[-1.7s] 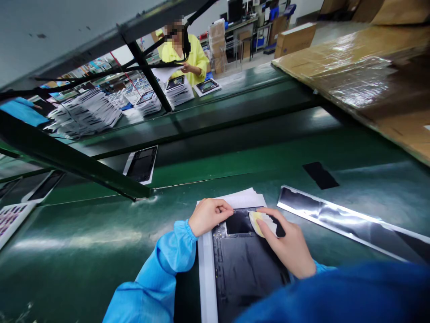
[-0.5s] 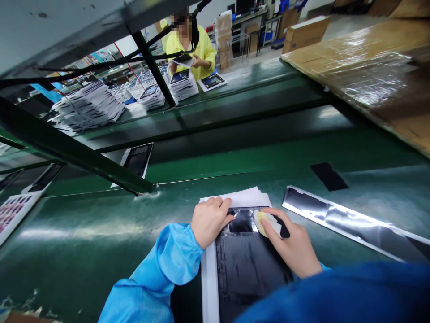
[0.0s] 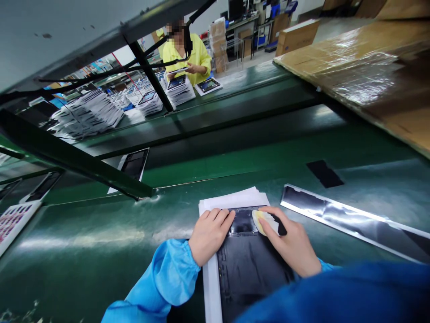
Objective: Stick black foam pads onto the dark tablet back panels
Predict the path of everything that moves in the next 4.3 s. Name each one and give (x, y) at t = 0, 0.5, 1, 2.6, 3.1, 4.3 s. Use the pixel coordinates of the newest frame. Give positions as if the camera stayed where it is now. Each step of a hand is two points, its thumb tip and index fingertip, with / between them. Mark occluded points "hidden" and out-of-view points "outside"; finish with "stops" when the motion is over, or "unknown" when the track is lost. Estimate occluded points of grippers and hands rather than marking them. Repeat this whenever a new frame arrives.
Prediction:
yellow and white wiping pad: (265, 223) (251, 218) (279, 221) (320, 217) hidden (335, 256)
dark tablet back panel on white sheet: (251, 265) (251, 265) (251, 265) (241, 189) (191, 157) (167, 163)
black foam pad: (243, 222) (243, 222) (243, 222) (252, 154) (190, 142) hidden
black foam pad: hidden hidden hidden hidden (293, 197) (327, 212)
left hand: (224, 223)/(235, 215) (216, 235)/(237, 234) (230, 233)/(245, 229) (217, 178)/(218, 174) (192, 150)/(189, 145) (344, 235)/(346, 206)
right hand: (261, 218)/(258, 211) (248, 213)/(243, 208) (276, 217)/(274, 209) (336, 208)/(327, 194) unknown

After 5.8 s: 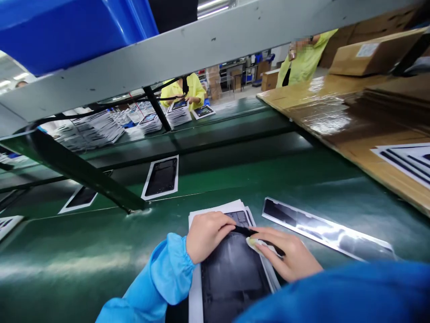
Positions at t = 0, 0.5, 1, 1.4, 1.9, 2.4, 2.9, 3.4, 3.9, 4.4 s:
yellow and white wiping pad: (259, 245) (265, 221) (254, 221) (259, 219) (260, 222) (253, 224) (245, 221) (244, 222) (243, 223) (241, 225)
black foam pad: (243, 231) (232, 224) (230, 226) (230, 227) (229, 227) (229, 227) (226, 228) stops
left hand: (232, 222)/(236, 223) (215, 218)/(219, 216) stops
right hand: (258, 241)/(248, 239) (263, 213)/(259, 214) (253, 213)/(251, 217) (255, 212)/(254, 209) (254, 216)/(255, 212) (248, 219)/(250, 215) (241, 218)/(241, 213) (241, 219)/(241, 214) (239, 221)/(239, 216) (237, 223)/(236, 217)

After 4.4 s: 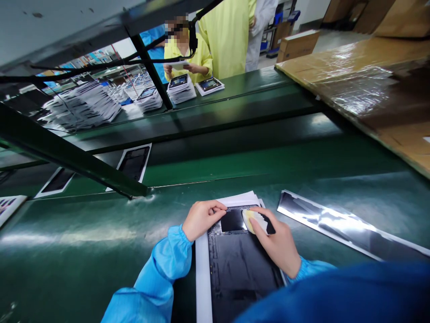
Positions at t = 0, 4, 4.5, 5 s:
yellow and white wiping pad: (255, 222) hidden hidden (323, 217)
dark tablet back panel on white sheet: (243, 264) hidden (251, 234) (281, 190)
black foam pad: (233, 220) hidden hidden (273, 149)
left hand: (223, 212)/(226, 211) (240, 199)/(243, 198) (231, 200)/(234, 188) (245, 168)/(244, 161)

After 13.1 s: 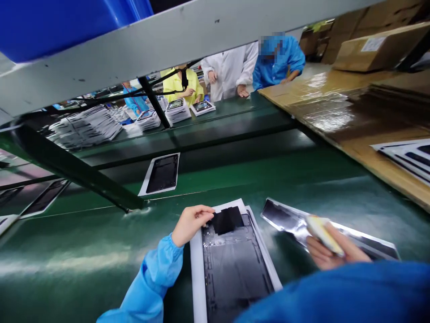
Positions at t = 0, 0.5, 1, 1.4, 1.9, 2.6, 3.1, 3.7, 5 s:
yellow and white wiping pad: hidden (252, 224) (248, 227) (247, 227) (246, 228) (246, 229) (246, 229) (246, 229) (241, 230)
black foam pad: (227, 220) (229, 231) stops
left hand: (213, 216)/(215, 214) (216, 223)/(219, 221) (216, 224)/(219, 222) (215, 223)/(219, 222) (215, 224)/(219, 221) (217, 225)/(220, 222) (216, 226)/(219, 222) (216, 226)/(219, 223) (219, 245)/(222, 239)

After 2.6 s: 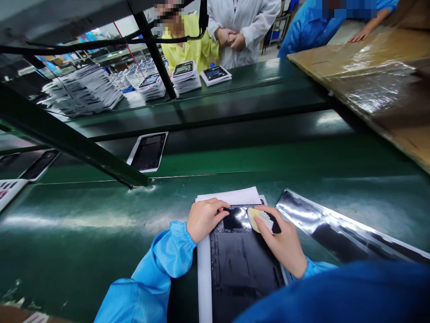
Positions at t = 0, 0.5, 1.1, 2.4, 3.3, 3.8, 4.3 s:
yellow and white wiping pad: (261, 221) (261, 221) (261, 221) (254, 221) (281, 222) (270, 232) hidden
dark tablet back panel on white sheet: (245, 261) (245, 261) (245, 261) (245, 261) (245, 261) (243, 243) (276, 236)
black foam pad: (236, 218) (237, 217) (237, 217) (237, 217) (237, 217) (235, 206) (256, 192)
left hand: (226, 212)/(230, 209) (225, 212)/(229, 209) (225, 212)/(228, 209) (228, 233)/(232, 227) (243, 205)/(241, 205) (231, 196)/(230, 202) (229, 198)/(225, 173)
right hand: (257, 217)/(255, 211) (257, 216)/(255, 211) (257, 217)/(255, 211) (255, 217)/(251, 210) (283, 215)/(275, 210) (274, 221)/(265, 211) unknown

